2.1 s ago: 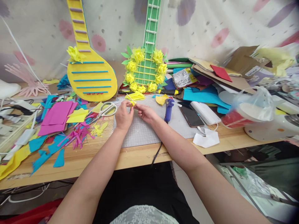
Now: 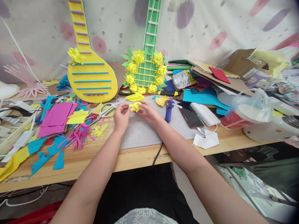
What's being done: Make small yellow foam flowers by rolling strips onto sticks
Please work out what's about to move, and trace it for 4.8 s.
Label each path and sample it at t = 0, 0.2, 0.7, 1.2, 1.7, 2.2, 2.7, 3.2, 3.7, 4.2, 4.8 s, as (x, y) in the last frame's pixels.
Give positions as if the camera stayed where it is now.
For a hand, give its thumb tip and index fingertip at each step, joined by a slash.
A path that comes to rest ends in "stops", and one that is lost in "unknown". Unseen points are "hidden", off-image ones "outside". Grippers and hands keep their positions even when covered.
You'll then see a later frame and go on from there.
small yellow foam flower: (135, 107) (138, 106) (137, 107) (137, 107) (132, 105) (127, 102) (130, 102) (130, 103) (129, 102) (127, 103) (127, 105)
thin wooden stick: (127, 109) (127, 110) (129, 111) (133, 107) (136, 104) (128, 108) (131, 108) (132, 108) (129, 108) (129, 110) (129, 111)
left hand: (131, 107)/(129, 105) (133, 108)/(130, 106) (136, 109)/(132, 104) (136, 109)/(133, 104) (128, 106)/(124, 102) (126, 106)/(119, 104) (128, 109)/(122, 102) (129, 109)/(120, 102) (127, 107)/(120, 102) (125, 106)/(117, 108) (124, 106)/(118, 109)
right hand: (139, 104)/(139, 102) (138, 105)/(140, 101) (138, 104)/(141, 101) (138, 104)/(141, 102) (142, 100)/(141, 102) (133, 109)/(134, 111) (136, 107)/(137, 111) (136, 104)/(137, 110) (134, 107)/(136, 111) (131, 110)/(133, 111) (130, 111)/(132, 113)

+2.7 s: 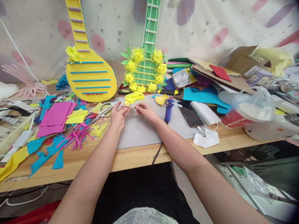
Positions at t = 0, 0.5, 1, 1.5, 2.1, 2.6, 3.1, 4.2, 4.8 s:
left hand: (127, 108)/(121, 102) (128, 109)/(120, 101) (127, 106)/(119, 101) (124, 106)/(116, 107) (123, 105)/(117, 108) (123, 104)/(120, 105) (125, 106)/(117, 106) (125, 106)/(114, 107) (123, 106)/(113, 108)
right hand: (135, 106)/(136, 110) (135, 103)/(136, 109) (133, 107)/(135, 111) (131, 109)/(132, 110) stops

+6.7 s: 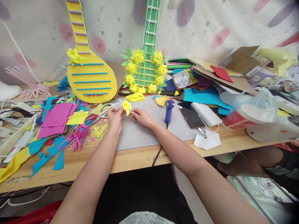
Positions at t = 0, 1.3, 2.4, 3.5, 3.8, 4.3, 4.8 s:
small yellow foam flower: (127, 107) (128, 109) (127, 110) (110, 106) (132, 109) (135, 109) (138, 106)
thin wooden stick: (129, 111) (130, 112) (130, 114) (133, 112) (137, 110) (134, 110) (130, 110)
left hand: (123, 107)/(114, 109) (124, 109)/(118, 108) (124, 107)/(120, 108) (110, 105)/(106, 106) (130, 109)/(122, 107) (133, 111)/(127, 108) (128, 108)/(126, 109)
right hand: (131, 113)/(131, 116) (132, 114)/(134, 118) (130, 116)/(131, 117) (134, 114)/(134, 112) (138, 106)/(137, 104) (135, 108)/(137, 104) (139, 104)/(142, 101)

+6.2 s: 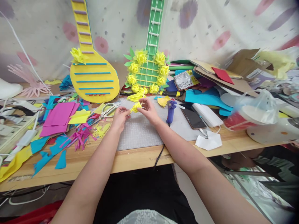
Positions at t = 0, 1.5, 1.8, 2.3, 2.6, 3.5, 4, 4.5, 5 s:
small yellow foam flower: (136, 108) (140, 105) (136, 103) (129, 101) (130, 102) (130, 102) (131, 103) (131, 102) (129, 104)
left hand: (130, 110)/(125, 108) (136, 112)/(135, 109) (133, 110)/(131, 107) (125, 108)/(123, 107) (127, 109)/(124, 104) (129, 107)/(123, 103) (127, 109)/(122, 107) (127, 108)/(120, 110) (126, 107)/(119, 111)
right hand: (137, 108)/(140, 102) (141, 105)/(142, 100) (142, 102)/(142, 100) (135, 111)/(134, 109) (136, 109)/(136, 110) (136, 108)/(137, 112) (132, 112)/(135, 116) (135, 107)/(136, 108) (131, 111)/(135, 113)

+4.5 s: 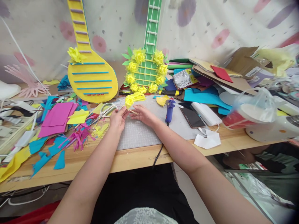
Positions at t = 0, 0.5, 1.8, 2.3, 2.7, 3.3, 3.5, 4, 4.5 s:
small yellow foam flower: (129, 102) (127, 104) (125, 103) (127, 104) stops
right hand: (134, 106)/(135, 107) (129, 110)/(133, 113) (131, 110)/(132, 111) (133, 109)/(134, 113) (130, 111)/(131, 112) (132, 111)/(132, 113) (132, 112)/(132, 114) (131, 111)/(130, 113) (133, 109)/(132, 111)

